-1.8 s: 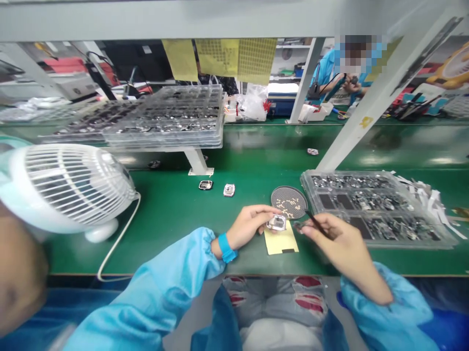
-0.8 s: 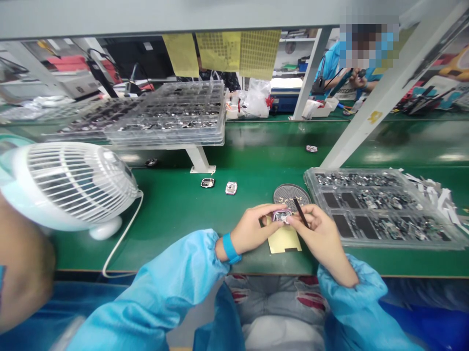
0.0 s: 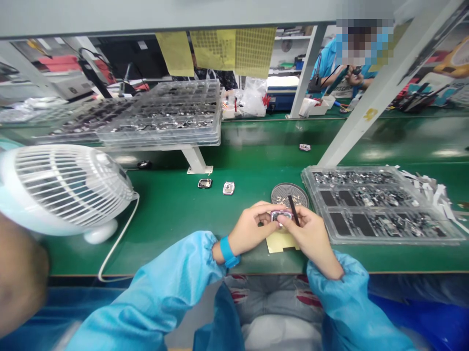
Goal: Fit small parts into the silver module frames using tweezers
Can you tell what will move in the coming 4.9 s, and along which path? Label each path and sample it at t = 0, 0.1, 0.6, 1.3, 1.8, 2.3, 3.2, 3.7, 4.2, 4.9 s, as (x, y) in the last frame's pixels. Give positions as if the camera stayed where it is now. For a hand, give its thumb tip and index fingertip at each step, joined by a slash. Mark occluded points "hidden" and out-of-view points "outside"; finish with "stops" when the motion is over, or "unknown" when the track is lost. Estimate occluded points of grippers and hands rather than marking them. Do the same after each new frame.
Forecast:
black tweezers: (294, 211) (294, 211) (294, 213) (293, 221) (293, 209) (297, 224) (309, 229) (311, 231) (321, 230) (331, 235)
silver module frame: (281, 215) (281, 216) (280, 217) (274, 217) (272, 214) (252, 165) (227, 160) stops
silver module frame: (228, 188) (228, 188) (228, 188) (228, 188) (228, 188) (243, 199) (277, 223) (277, 224) (272, 220) (274, 228)
left hand: (282, 225)/(287, 209) (280, 224)/(285, 208) (279, 223)/(285, 212) (274, 223)/(278, 213) (271, 216)/(273, 208) (249, 166)/(249, 163) (285, 240)/(284, 215) (279, 239)/(285, 219) (276, 225)/(272, 214) (284, 230)/(278, 222)
right hand: (277, 219)/(282, 215) (277, 218)/(282, 216) (277, 220)/(281, 219) (284, 222)/(281, 218) (286, 209)/(285, 210) (302, 220)/(298, 234) (290, 239)/(290, 237) (294, 240)/(293, 240) (305, 231)/(307, 229) (304, 234)/(308, 231)

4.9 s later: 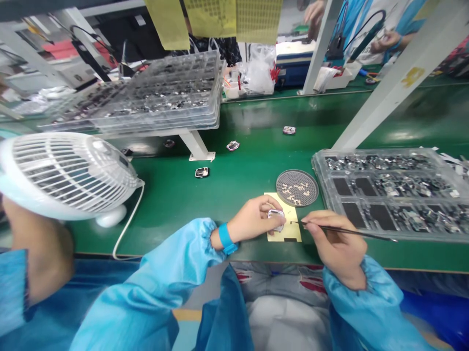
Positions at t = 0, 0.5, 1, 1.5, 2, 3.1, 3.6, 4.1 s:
black tweezers: (341, 230) (325, 232) (322, 233) (325, 229) (347, 240) (417, 180) (296, 172) (292, 173)
silver module frame: (276, 219) (277, 220) (277, 220) (277, 219) (286, 229) (284, 208) (288, 204) (291, 198)
left hand: (287, 220)/(281, 212) (283, 218)/(283, 212) (282, 218)/(283, 213) (285, 211)/(286, 208) (289, 215)/(290, 217) (286, 208)/(271, 195) unknown
right hand: (309, 226)/(314, 225) (297, 226)/(298, 223) (295, 226)/(295, 222) (295, 227)/(298, 224) (323, 243)/(325, 244) (405, 180)/(414, 180) (296, 181)/(291, 172) (285, 187)/(285, 177)

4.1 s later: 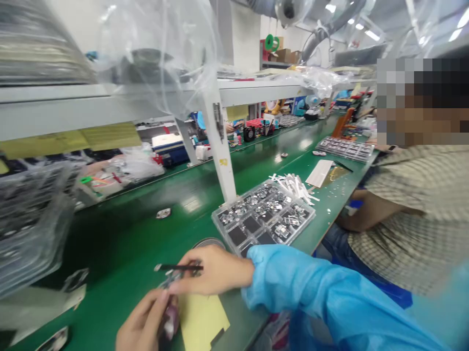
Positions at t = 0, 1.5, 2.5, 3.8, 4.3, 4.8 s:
silver module frame: (169, 314) (117, 330) (131, 322) (130, 330) (131, 324) (134, 324)
small screen module with circuit board: (171, 280) (167, 300) (168, 297) hidden hidden hidden
left hand: (176, 289)/(177, 302) (150, 310)/(160, 282) (171, 309)/(170, 280) (171, 305)/(177, 289) (169, 304)/(175, 289) (173, 301)/(178, 287)
right hand: (171, 295)/(175, 275) (168, 298)/(186, 302) (169, 296)/(176, 276) (163, 305)/(187, 293) (160, 308)/(181, 293) (161, 304)/(185, 291)

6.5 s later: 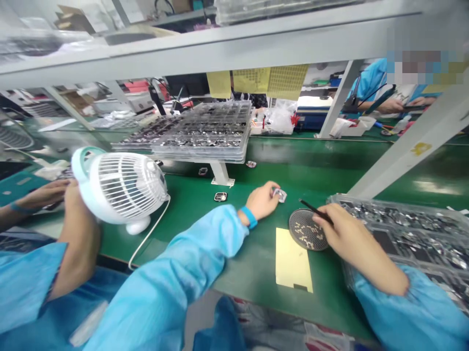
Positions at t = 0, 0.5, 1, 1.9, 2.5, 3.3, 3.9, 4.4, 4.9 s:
black tweezers: (315, 211) (321, 228) (329, 270) (339, 277) (342, 280) (354, 288) (357, 202) (336, 263) (317, 256)
silver module frame: (279, 195) (262, 186) stops
silver module frame: (251, 164) (263, 193) (289, 254) (289, 261) (289, 261) (292, 259) (289, 252) (288, 258) (293, 250)
small screen module with circuit board: hidden hidden hidden hidden hidden hidden (348, 206) (321, 267) (298, 254)
left hand: (277, 196)/(280, 189) (259, 167)/(253, 165) (302, 261)/(298, 244) (290, 259)/(297, 254) (293, 258)/(300, 253) (295, 252)/(301, 246) (297, 250)/(291, 242) (301, 253)/(294, 248) (290, 253)/(300, 237)
right hand: (314, 219)/(313, 219) (311, 227)/(311, 227) (313, 276)/(311, 274) (312, 268)/(313, 263) (312, 271)/(314, 264) (340, 288)/(337, 290) (347, 210)/(352, 206) (314, 263)/(324, 265) (302, 258)/(304, 276)

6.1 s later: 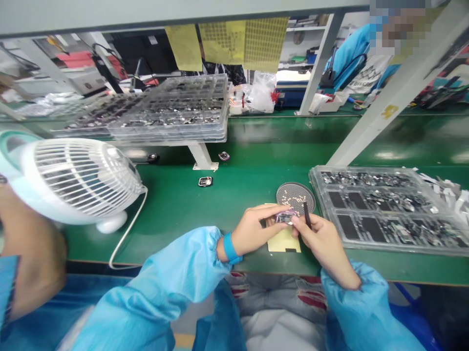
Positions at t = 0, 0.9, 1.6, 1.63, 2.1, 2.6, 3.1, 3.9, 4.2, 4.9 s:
black tweezers: (307, 217) (300, 214) (296, 220) (296, 220) (302, 198) (316, 207) (311, 222) (324, 233) stops
silver module frame: (286, 216) (283, 217) (270, 215) (270, 215) (270, 214) (248, 153) (243, 155) stops
black and silver module frame: (205, 181) (205, 181) (205, 181) (205, 181) (205, 181) (205, 181) (212, 188) (282, 227) stops
left hand: (288, 226)/(291, 208) (285, 222)/(287, 216) (277, 220)/(285, 211) (276, 220)/(285, 210) (274, 216)/(277, 206) (250, 163)/(246, 155) (217, 193)/(213, 184) (287, 227)/(283, 218) (285, 224)/(285, 217) (286, 223)/(284, 216)
right hand: (292, 219)/(296, 231) (282, 217)/(288, 223) (287, 223)/(283, 216) (287, 223)/(283, 215) (296, 202)/(295, 201) (306, 212)/(304, 219) (298, 229)/(297, 228) (307, 237)/(306, 235) (304, 230)/(305, 225) (302, 231)/(303, 226)

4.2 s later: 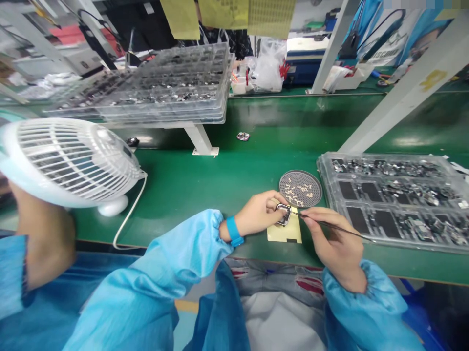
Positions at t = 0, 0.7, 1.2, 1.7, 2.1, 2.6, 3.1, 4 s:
black tweezers: (331, 225) (328, 226) (331, 230) (326, 228) (326, 225) (322, 218) (321, 214) (315, 210)
right hand: (306, 222)/(308, 217) (305, 223)/(306, 217) (306, 227)/(309, 223) (301, 227)/(304, 221) (302, 224)/(306, 219) (301, 217)/(305, 212) (296, 214)/(300, 211) (298, 212)/(303, 206)

